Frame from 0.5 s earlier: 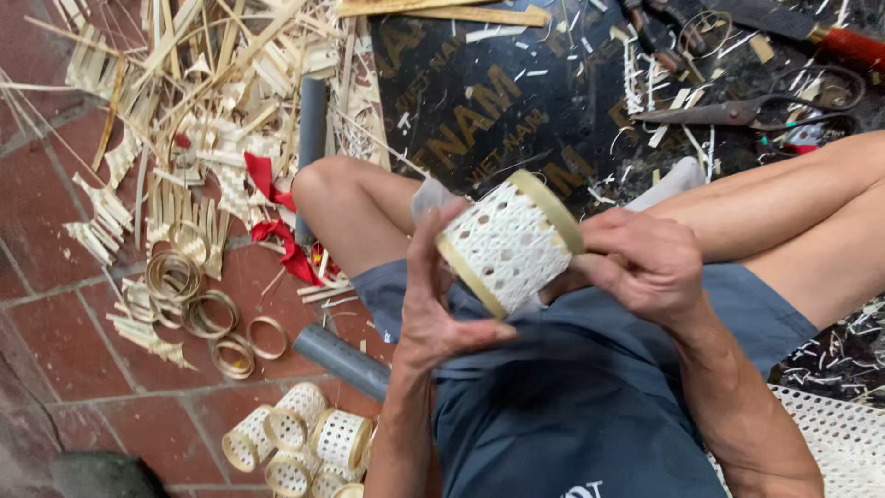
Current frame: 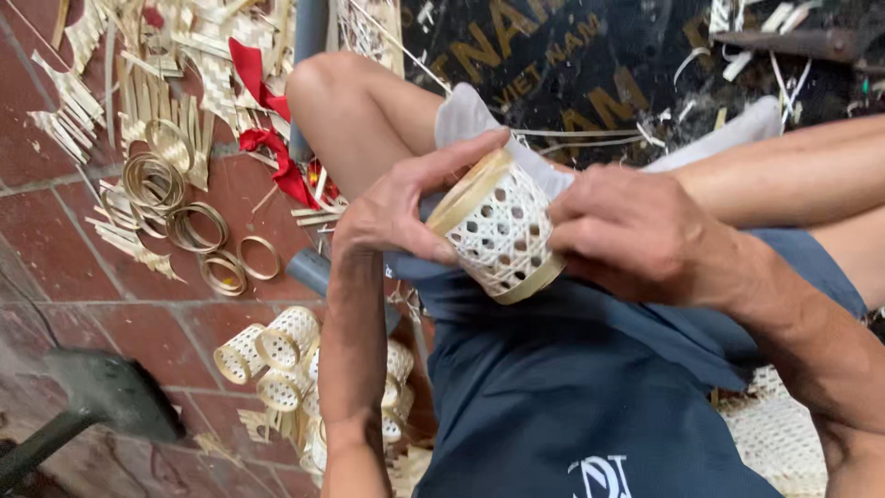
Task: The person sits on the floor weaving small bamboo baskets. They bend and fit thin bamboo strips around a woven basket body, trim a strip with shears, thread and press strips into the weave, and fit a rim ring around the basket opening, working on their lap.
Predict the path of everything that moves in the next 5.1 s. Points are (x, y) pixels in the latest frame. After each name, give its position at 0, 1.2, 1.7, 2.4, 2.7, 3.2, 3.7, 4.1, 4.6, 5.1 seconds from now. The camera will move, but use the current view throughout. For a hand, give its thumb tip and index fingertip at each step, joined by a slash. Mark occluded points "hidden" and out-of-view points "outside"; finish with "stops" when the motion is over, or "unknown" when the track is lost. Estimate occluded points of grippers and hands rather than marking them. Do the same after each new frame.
small woven bamboo basket with rim: (499, 228) (491, 166) (469, 167) (457, 158) (444, 149) (444, 171) (471, 232) (475, 238) (492, 182) (486, 217)
left hand: (452, 252)/(485, 135) (496, 237)/(494, 226) (484, 233)/(472, 215) (435, 201)/(422, 160) (402, 168)/(397, 122) (400, 199)/(394, 160) (450, 263)/(442, 239) (451, 258)/(442, 241) (469, 242)/(450, 186) (444, 224)/(425, 183)
right hand: (561, 254)/(569, 231) (528, 230)/(535, 224) (517, 225)/(508, 206) (511, 173)/(523, 150) (479, 134)/(484, 111) (485, 124)/(471, 119) (515, 245)/(505, 212) (515, 237)/(511, 212) (542, 198)/(537, 153) (546, 201)/(531, 173)

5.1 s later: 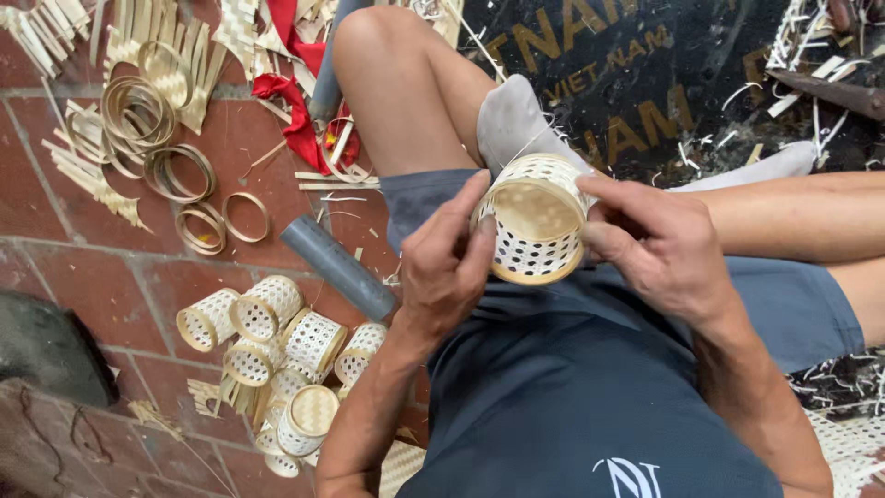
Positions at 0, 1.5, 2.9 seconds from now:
small woven bamboo basket with rim: (535, 219) (595, 261) (632, 69)
left hand: (491, 219)/(481, 173) (583, 315)/(579, 185) (628, 25)/outside
right hand: (596, 212)/(587, 181) (588, 317)/(667, 202) (655, 29)/(683, 39)

